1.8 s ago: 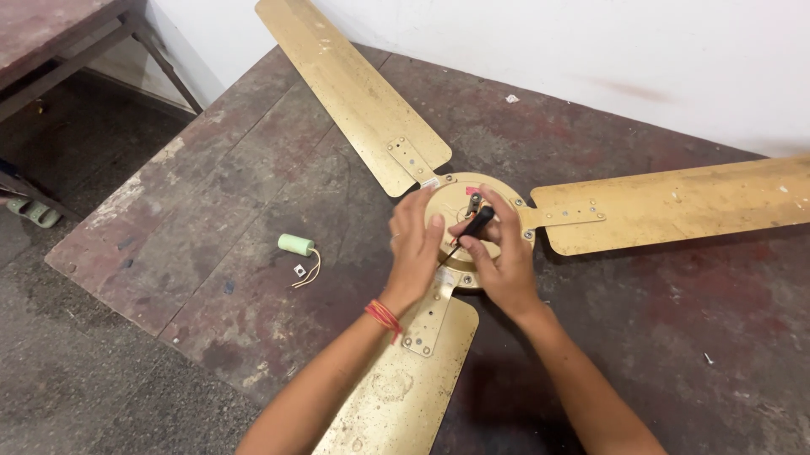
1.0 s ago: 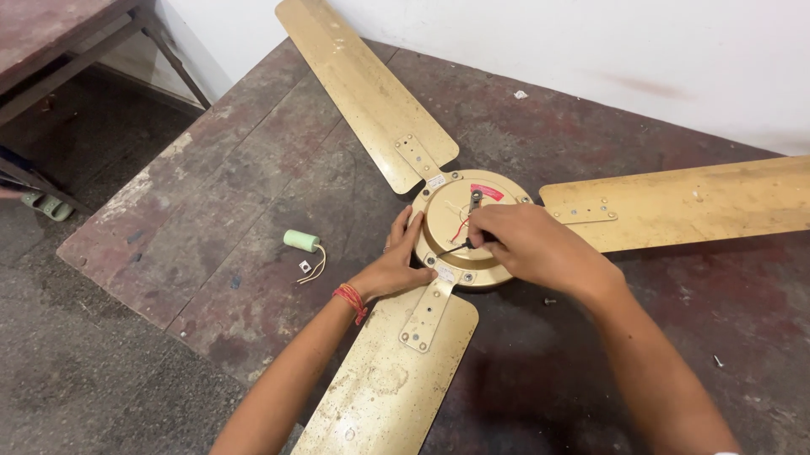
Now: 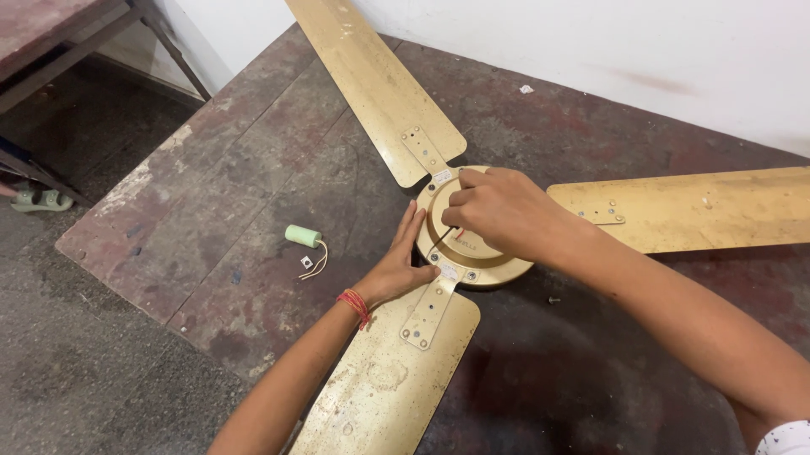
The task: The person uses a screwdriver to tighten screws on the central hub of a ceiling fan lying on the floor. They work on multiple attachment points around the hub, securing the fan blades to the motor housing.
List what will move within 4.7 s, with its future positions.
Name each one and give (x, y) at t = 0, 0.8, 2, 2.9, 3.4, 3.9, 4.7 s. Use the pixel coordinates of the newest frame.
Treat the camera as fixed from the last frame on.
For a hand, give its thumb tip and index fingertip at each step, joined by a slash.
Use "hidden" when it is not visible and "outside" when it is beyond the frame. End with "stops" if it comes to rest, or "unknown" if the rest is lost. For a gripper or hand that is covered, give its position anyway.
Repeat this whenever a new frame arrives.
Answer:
black-handled screwdriver: (454, 227) (448, 231) (460, 235) (443, 235) (462, 240) (455, 232) (451, 244)
right hand: (472, 220)/(454, 222) (453, 240)/(456, 232) (458, 228)/(476, 226) (446, 222)/(446, 220) (466, 244)/(454, 238) (459, 233)/(464, 221) (457, 239)/(465, 241)

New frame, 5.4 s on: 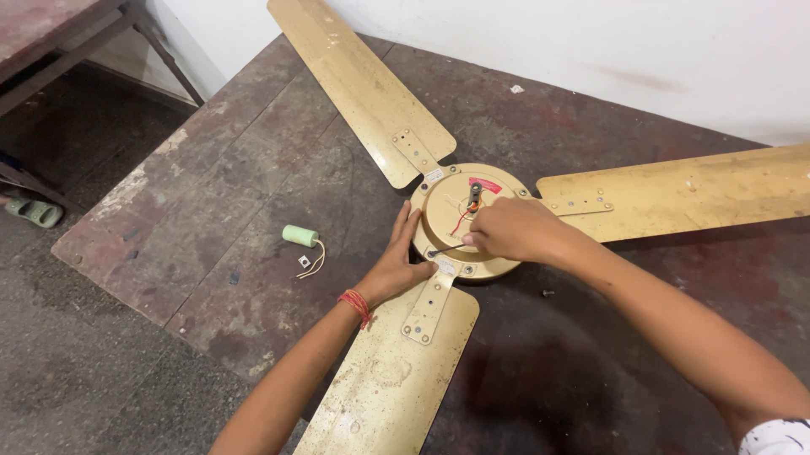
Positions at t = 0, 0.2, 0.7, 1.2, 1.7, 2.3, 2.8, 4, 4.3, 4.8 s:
black-handled screwdriver: (468, 244) (491, 240) (515, 239) (499, 244) (482, 246) (502, 257) (486, 256) (498, 259) (540, 253) (586, 218)
left hand: (435, 268)/(418, 208) (436, 268)/(418, 207) (436, 270)/(418, 208) (435, 270)/(417, 208) (435, 269)/(417, 207) (434, 271)/(417, 209) (435, 271)/(416, 208) (432, 268)/(416, 207) (434, 268)/(416, 204) (523, 249)/(528, 220)
right hand: (467, 241)/(491, 245) (494, 252)/(490, 240) (522, 250)/(507, 243) (508, 254)/(494, 244) (490, 249)/(500, 247) (524, 255)/(530, 260) (501, 258)/(508, 258) (516, 260)/(512, 257) (546, 254)/(544, 260) (612, 223)/(589, 213)

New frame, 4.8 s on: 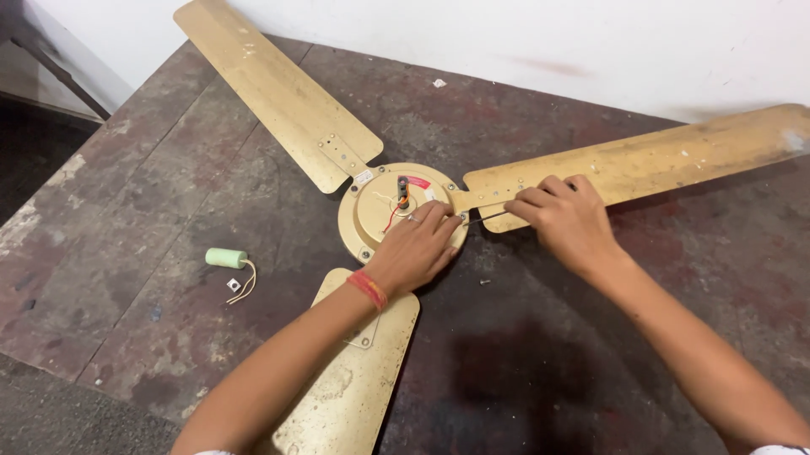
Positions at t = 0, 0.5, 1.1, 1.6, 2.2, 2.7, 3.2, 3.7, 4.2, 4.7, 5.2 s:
black-handled screwdriver: (510, 211) (510, 200) (507, 200) (486, 207) (481, 203) (481, 200) (480, 203) (486, 204) (485, 201) (496, 207) (509, 200)
right hand: (533, 214)/(512, 206) (520, 206)/(508, 200) (519, 206)/(504, 199) (501, 208)/(504, 207) (494, 191)/(480, 190) (482, 185)/(467, 187) (487, 196)/(493, 198) (487, 210)/(491, 200) (487, 204)/(490, 195) (497, 208)/(503, 202) (504, 189)/(507, 198)

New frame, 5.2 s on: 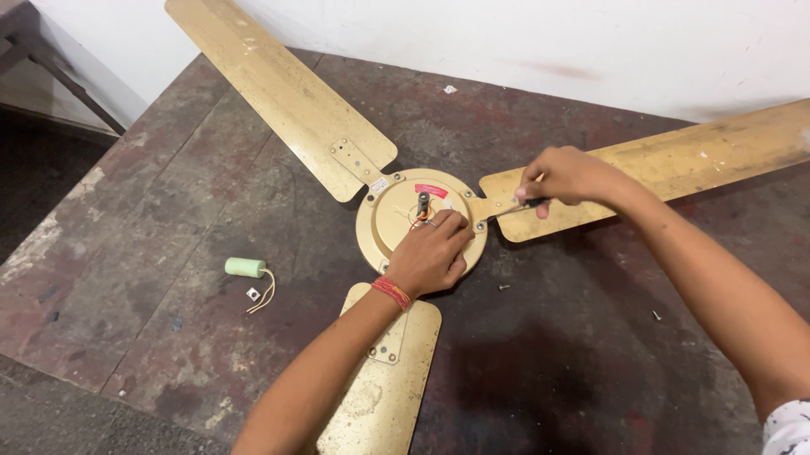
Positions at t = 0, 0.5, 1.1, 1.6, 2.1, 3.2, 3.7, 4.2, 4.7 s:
black-handled screwdriver: (525, 205) (503, 170) (502, 176) (502, 180) (491, 175) (503, 179) (498, 185) (513, 188) (517, 177)
right hand: (521, 194)/(524, 202) (513, 174)/(507, 178) (514, 175)/(506, 177) (522, 182)/(505, 180) (498, 179)/(504, 178) (501, 179)/(504, 180) (507, 196)/(491, 186) (508, 188)/(511, 192) (533, 186)/(520, 172)

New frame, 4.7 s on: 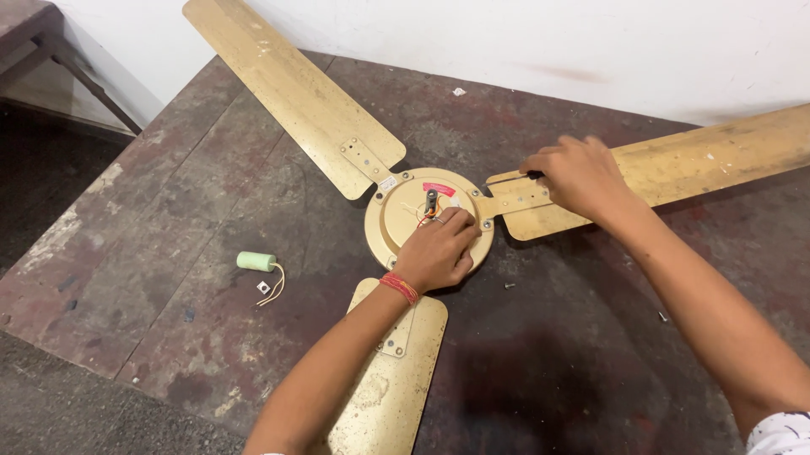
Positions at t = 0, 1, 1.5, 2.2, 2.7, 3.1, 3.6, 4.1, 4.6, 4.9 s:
black-handled screwdriver: (524, 176) (512, 173) (525, 183) (423, 198) (429, 233) (421, 240) (401, 235) (420, 239) stops
left hand: (466, 251)/(475, 233) (458, 239)/(476, 234) (460, 243)/(470, 240) (373, 218)/(379, 204) (373, 236)/(373, 224) (374, 239)/(371, 226) (371, 239)/(369, 226) (372, 238)/(364, 212) (377, 245)/(365, 195) (377, 242)/(370, 197)
right hand: (540, 185)/(527, 171) (525, 174)/(514, 177) (521, 180)/(528, 183) (448, 206)/(445, 191) (448, 234)/(433, 227) (445, 235)/(420, 238) (418, 226)/(398, 228) (424, 255)/(418, 226) (430, 245)/(425, 240) (422, 240)/(438, 233)

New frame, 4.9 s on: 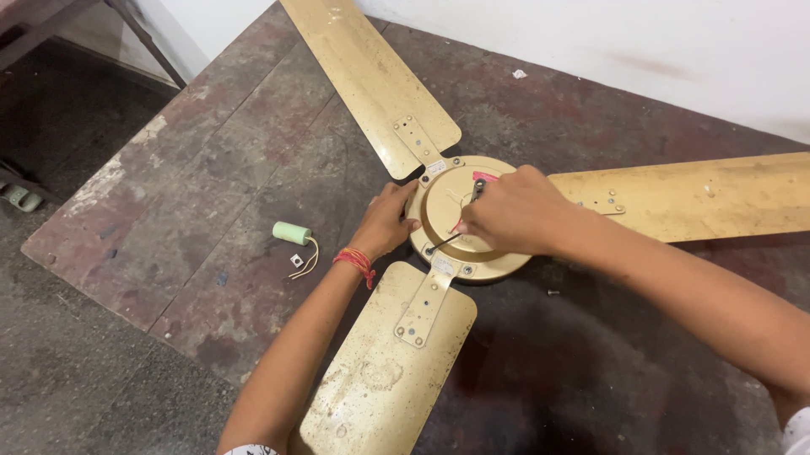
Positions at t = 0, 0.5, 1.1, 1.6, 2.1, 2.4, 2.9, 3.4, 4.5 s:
black-handled screwdriver: (463, 231) (452, 159) (442, 158) (466, 137) (486, 134) (482, 135) (479, 135) (475, 137) (551, 141)
right hand: (470, 230)/(486, 224) (467, 157)/(454, 151) (450, 157)/(447, 158) (471, 128)/(482, 140) (502, 122)/(485, 126) (492, 128)/(477, 129) (488, 129)/(475, 131) (481, 132)/(473, 133) (551, 144)/(544, 136)

